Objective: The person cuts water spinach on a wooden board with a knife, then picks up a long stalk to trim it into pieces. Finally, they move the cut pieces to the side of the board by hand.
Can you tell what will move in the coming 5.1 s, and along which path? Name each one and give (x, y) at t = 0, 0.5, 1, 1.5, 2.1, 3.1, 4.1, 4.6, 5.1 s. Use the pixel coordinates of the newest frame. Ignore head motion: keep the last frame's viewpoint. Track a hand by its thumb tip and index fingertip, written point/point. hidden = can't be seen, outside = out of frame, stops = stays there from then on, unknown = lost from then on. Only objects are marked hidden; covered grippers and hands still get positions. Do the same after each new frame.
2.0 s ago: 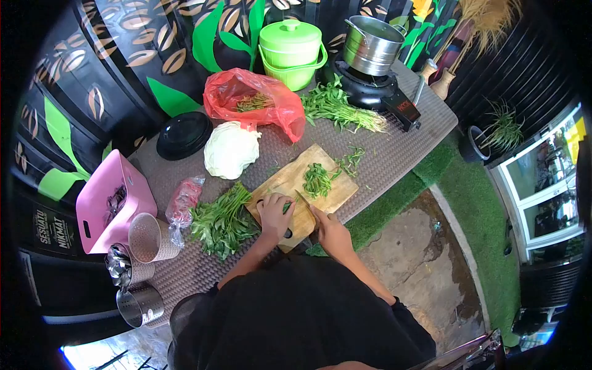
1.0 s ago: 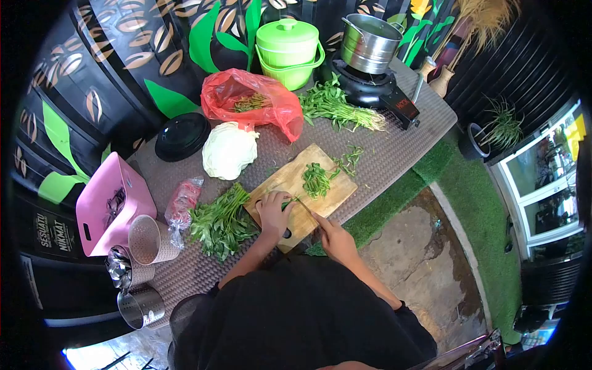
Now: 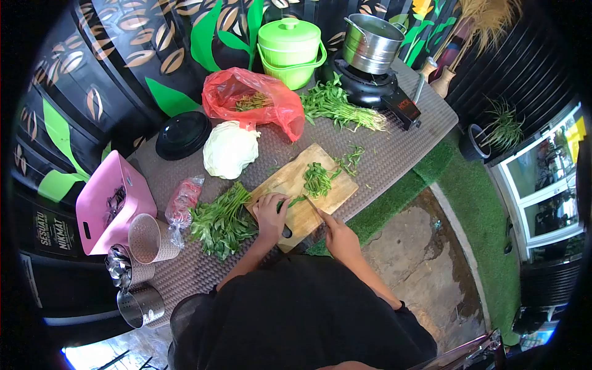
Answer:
kitchen knife: (314, 205) (312, 203) (309, 206) (307, 211) (307, 210) (319, 200) (292, 175) stops
left hand: (288, 202)/(285, 199) (287, 198)/(283, 195) (292, 209)/(286, 200) (289, 208)/(287, 203) (289, 207)/(287, 202) (275, 206)/(280, 201) (274, 207)/(277, 200) (230, 201)/(230, 198) (238, 205)/(236, 197)
right hand: (327, 230)/(322, 210) (324, 228)/(318, 208) (324, 231)/(318, 210) (323, 236)/(315, 214) (323, 231)/(317, 213) (326, 213)/(320, 195) (287, 189)/(288, 191) stops

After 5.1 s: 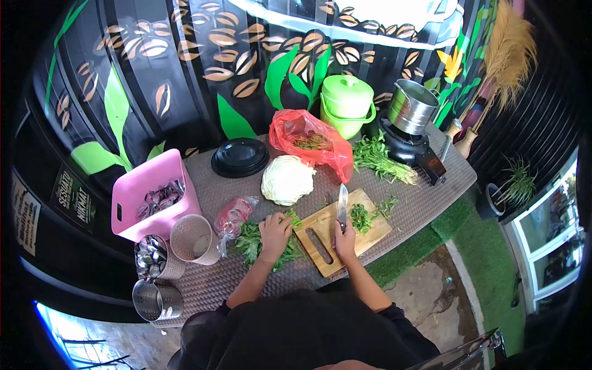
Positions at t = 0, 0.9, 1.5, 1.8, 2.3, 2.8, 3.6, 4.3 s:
kitchen knife: (342, 209) (342, 210) (346, 208) (342, 202) (339, 216) (337, 220) (328, 226) (338, 226)
long water spinach stalk: hidden (275, 218) (294, 206) (304, 231) (311, 234) (310, 237) (310, 240) (315, 234)
left hand: (292, 228)/(291, 220) (283, 214)/(281, 208) (290, 201)/(293, 198) (317, 224)/(318, 216) (324, 234)/(328, 226) (323, 237)/(328, 229) (322, 237)/(320, 208) (323, 237)/(326, 230)
right hand: (335, 222)/(337, 223) (336, 223)/(337, 222) (336, 222)/(338, 221) (337, 222)/(336, 220) (337, 238)/(335, 235) (335, 243)/(334, 234) (325, 249)/(327, 227) (331, 248)/(331, 230)

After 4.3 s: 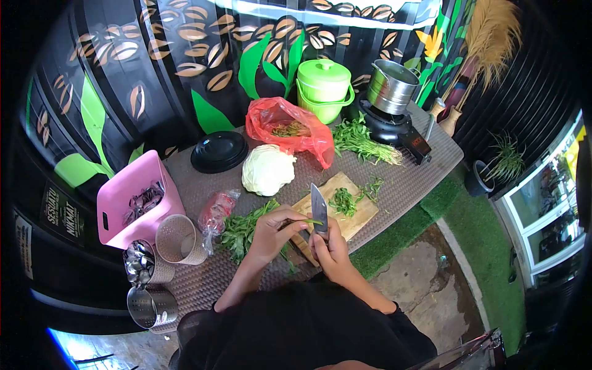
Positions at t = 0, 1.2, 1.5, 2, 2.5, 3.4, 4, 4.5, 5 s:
kitchen knife: (319, 213) (312, 220) (308, 220) (313, 220) (308, 223) (317, 217) (321, 213) (323, 214) (319, 217)
long water spinach stalk: (296, 223) (298, 223) (298, 224) (300, 222) (304, 227) (307, 221) (315, 228) stops
right hand: (314, 237)/(312, 218) (314, 242)/(311, 216) (311, 243)/(308, 218) (316, 241)/(311, 223) (311, 245)/(307, 235) (316, 241)/(315, 220) (317, 238)/(319, 222) (320, 236)/(323, 221) (317, 238)/(317, 220)

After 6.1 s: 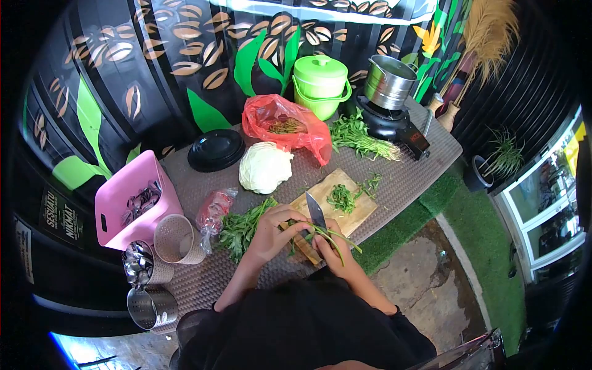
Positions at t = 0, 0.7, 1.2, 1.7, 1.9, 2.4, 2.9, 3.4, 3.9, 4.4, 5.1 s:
kitchen knife: (316, 215) (320, 212) (316, 213) (308, 212) (318, 210) (340, 208) (342, 216) (339, 214) (338, 219) (342, 215) (337, 220)
left hand: (306, 227)/(304, 222) (307, 228)/(307, 221) (310, 231)/(309, 225) (308, 232)/(308, 230) (302, 226)/(302, 224) (298, 222)/(295, 221) (308, 224)/(302, 209) (323, 224)/(322, 220) (325, 222)/(325, 217) stops
right hand: (317, 236)/(311, 223) (318, 234)/(321, 219) (314, 236)/(318, 223) (310, 236)/(314, 227) (310, 234)/(312, 218) (332, 217)/(329, 214) (344, 229)/(347, 221) (344, 229)/(347, 222) (344, 232)/(346, 222) (349, 234)/(349, 216) (346, 239)/(342, 222)

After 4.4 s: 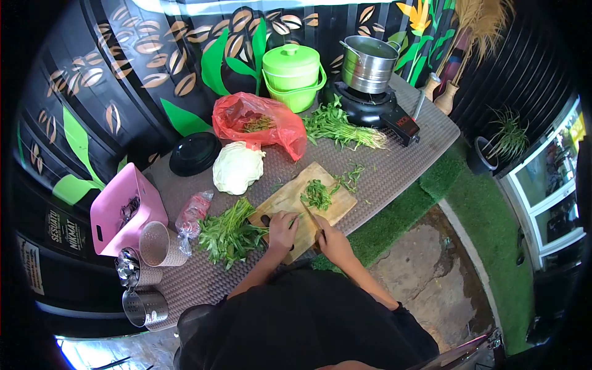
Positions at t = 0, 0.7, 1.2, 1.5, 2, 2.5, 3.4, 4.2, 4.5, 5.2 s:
long water spinach stalk: (282, 223) (276, 223) (274, 225) (274, 224) (273, 220) (272, 221) (271, 221) (270, 219) (266, 220) (273, 219)

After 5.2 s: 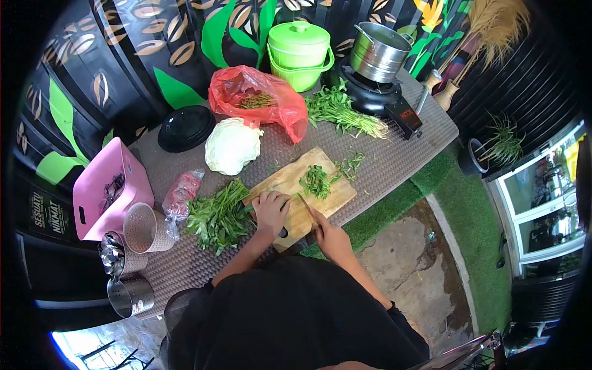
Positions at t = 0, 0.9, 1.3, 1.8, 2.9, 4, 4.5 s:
kitchen knife: (308, 208) (306, 206) (304, 201) (302, 208) (303, 209) (314, 193) (302, 212)
long water spinach stalk: (269, 204) (269, 205) (272, 204) (278, 203) (281, 205) (283, 202) (276, 208)
right hand: (317, 228)/(314, 207) (316, 227)/(312, 206) (313, 220)/(311, 199) (314, 229)/(311, 209) (315, 228)/(308, 208) (321, 213)/(319, 192) (314, 232)/(309, 210)

